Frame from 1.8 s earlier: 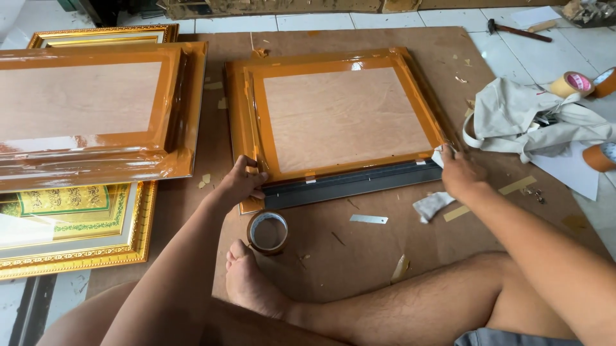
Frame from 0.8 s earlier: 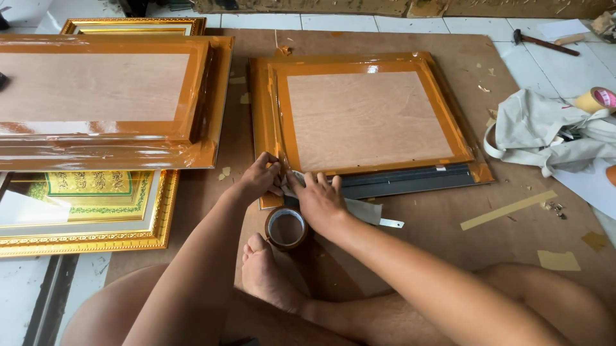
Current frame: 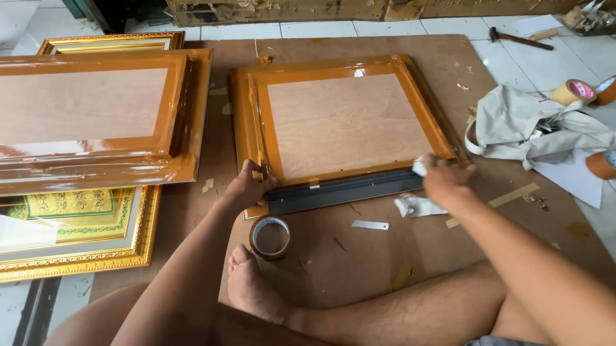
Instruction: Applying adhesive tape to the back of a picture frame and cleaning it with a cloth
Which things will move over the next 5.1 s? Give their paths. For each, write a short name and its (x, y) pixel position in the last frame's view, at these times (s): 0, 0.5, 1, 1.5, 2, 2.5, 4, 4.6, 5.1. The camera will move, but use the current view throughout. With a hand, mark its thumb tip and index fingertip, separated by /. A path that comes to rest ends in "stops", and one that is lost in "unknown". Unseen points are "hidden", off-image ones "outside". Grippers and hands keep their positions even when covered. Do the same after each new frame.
brown packing tape roll: (269, 236) (269, 236) (269, 236) (277, 233) (304, 205) (310, 181) (268, 161) (266, 162) (264, 165)
small white wiping cloth: (422, 192) (395, 176) (329, 204) (359, 248) stops
left hand: (275, 179)/(259, 172) (274, 180)/(261, 172) (261, 182)/(263, 172) (259, 261)/(270, 244) (314, 208)/(299, 213) (320, 200)/(305, 177) (267, 177)/(263, 157) stops
right hand: (437, 172)/(429, 155) (403, 182)/(396, 160) (288, 194)/(270, 175) (346, 208)/(358, 237) (317, 204)/(314, 186) (327, 171)/(326, 174) (453, 142)/(458, 148) (447, 147)/(454, 149) (437, 166)/(449, 148)

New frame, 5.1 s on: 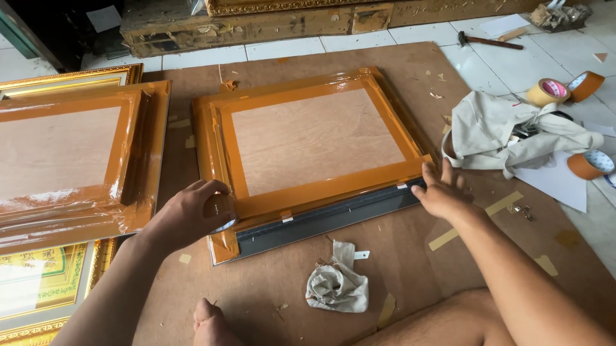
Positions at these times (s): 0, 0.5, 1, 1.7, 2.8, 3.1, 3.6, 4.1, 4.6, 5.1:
brown packing tape roll: (220, 210) (218, 212) (218, 212) (185, 218) (209, 221) (214, 220) stops
small white wiping cloth: (337, 284) (337, 284) (337, 284) (337, 284) (337, 284) (337, 284) (367, 223) (342, 205) (419, 166) (414, 173)
left hand: (229, 215)/(224, 194) (228, 215)/(223, 195) (230, 215)/(225, 194) (196, 226)/(194, 198) (217, 226)/(207, 211) (218, 224)/(214, 208) stops
right hand: (415, 184)/(426, 163) (434, 171)/(431, 170) (418, 159)/(421, 156) (423, 156)/(424, 155) (425, 159)/(429, 153) (339, 236)/(344, 223) (363, 213)/(348, 206) (332, 189)/(335, 194) (423, 175)/(419, 158) (417, 179)/(414, 160)

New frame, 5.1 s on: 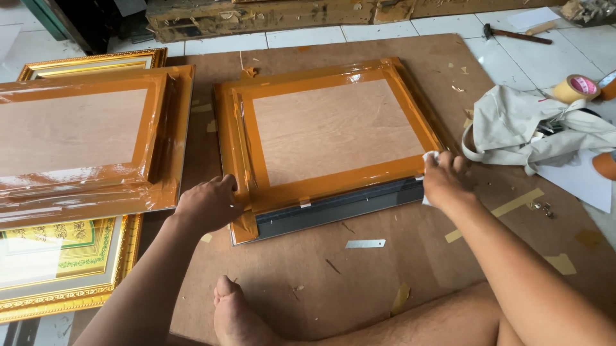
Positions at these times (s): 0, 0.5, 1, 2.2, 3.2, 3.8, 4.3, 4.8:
small white wiping cloth: (429, 167) (410, 192) (313, 228) (385, 186) (426, 188) (274, 207) (263, 219) (272, 227)
right hand: (432, 172)/(430, 153) (387, 187)/(383, 169) (279, 215)/(263, 202) (362, 169)/(368, 167) (447, 171)/(441, 148) (268, 217)/(255, 204) (261, 212)/(252, 206) (282, 222)/(268, 215)

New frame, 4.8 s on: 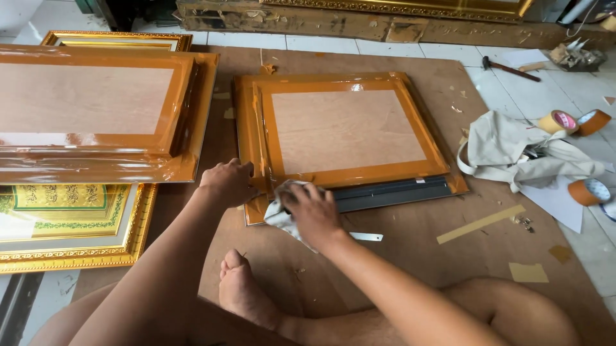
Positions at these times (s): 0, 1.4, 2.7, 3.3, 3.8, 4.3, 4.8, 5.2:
brown packing tape roll: (252, 186) (255, 183) (240, 192) (241, 187) (243, 186) (247, 182) (279, 189) (309, 197)
small white wiping cloth: (285, 213) (299, 206) (435, 200) (435, 200) (435, 200) (435, 200) (453, 197) (420, 238)
metal cutter blade: (365, 236) (365, 236) (363, 237) (289, 194) (267, 175) (281, 219) (334, 260) (334, 260)
left hand: (256, 191)/(246, 178) (259, 184)/(260, 176) (253, 195)/(250, 173) (255, 192)/(252, 169) (255, 190)/(253, 169) (256, 193)/(251, 170) (278, 202)/(280, 175) (305, 211)/(311, 185)
right hand: (296, 208)/(282, 201) (305, 200)/(302, 180) (364, 246)/(363, 237) (277, 184)/(283, 177) (272, 179)/(269, 170) (277, 215)/(272, 204) (380, 205)/(376, 193) (366, 243)/(370, 242)

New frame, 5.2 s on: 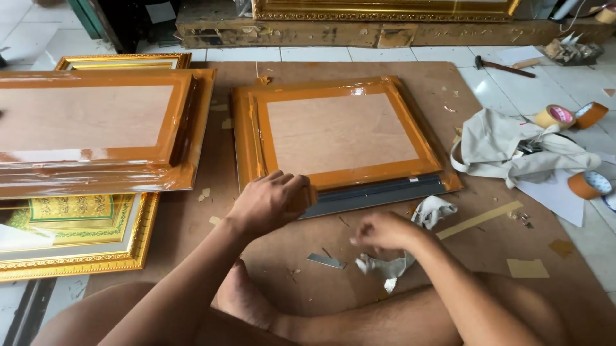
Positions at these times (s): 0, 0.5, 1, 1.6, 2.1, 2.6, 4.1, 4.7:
brown packing tape roll: (299, 197) (318, 198) (280, 198) (223, 219) (233, 216) stops
small white wiping cloth: (414, 235) (453, 218) stops
left hand: (296, 211)/(300, 186) (320, 210)/(323, 189) (278, 213)/(290, 180) (230, 229)/(231, 203) (246, 202)/(234, 201) (249, 202)/(241, 190) (248, 198)/(239, 189) (248, 199)/(236, 190)
right hand: (358, 240)/(363, 240) (333, 196)/(338, 195) (351, 179)/(355, 180) (450, 175)/(454, 173) (451, 180)/(453, 180) (447, 179)/(451, 180) (442, 178)/(456, 175) (442, 173)/(449, 172)

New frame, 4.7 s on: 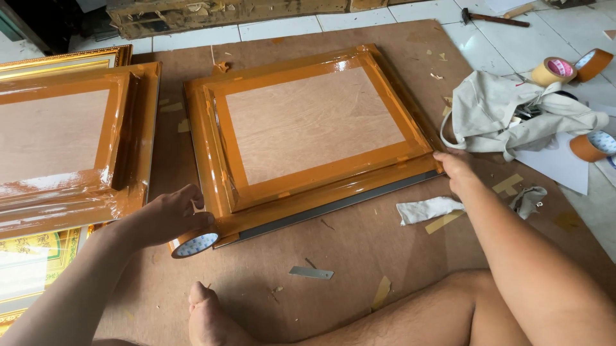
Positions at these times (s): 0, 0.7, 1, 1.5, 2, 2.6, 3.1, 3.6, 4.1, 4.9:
brown packing tape roll: (193, 237) (193, 244) (189, 239) (189, 219) (191, 240) (198, 237) (205, 233) (203, 234) (204, 233) (208, 233)
small white wiping cloth: (447, 206) (447, 206) (447, 206) (447, 206) (447, 206) (447, 206) (447, 206) (447, 206) (459, 213) (465, 193)
left hand: (212, 219)/(197, 210) (177, 228)/(189, 242) (163, 232)/(160, 246) (164, 223)/(157, 234) (200, 232)/(199, 231) (216, 222)/(201, 225) (221, 209)/(200, 218) (221, 207)/(210, 199) (221, 207)/(226, 200) (220, 208)/(225, 207)
right hand: (432, 152)/(440, 149) (437, 158)/(447, 149) (436, 159)/(450, 150) (437, 159)/(448, 152) (431, 156)/(446, 152) (434, 160)/(449, 152) (435, 159)/(450, 153) (437, 162)/(446, 160) (460, 202)/(472, 200) (457, 151)/(461, 153)

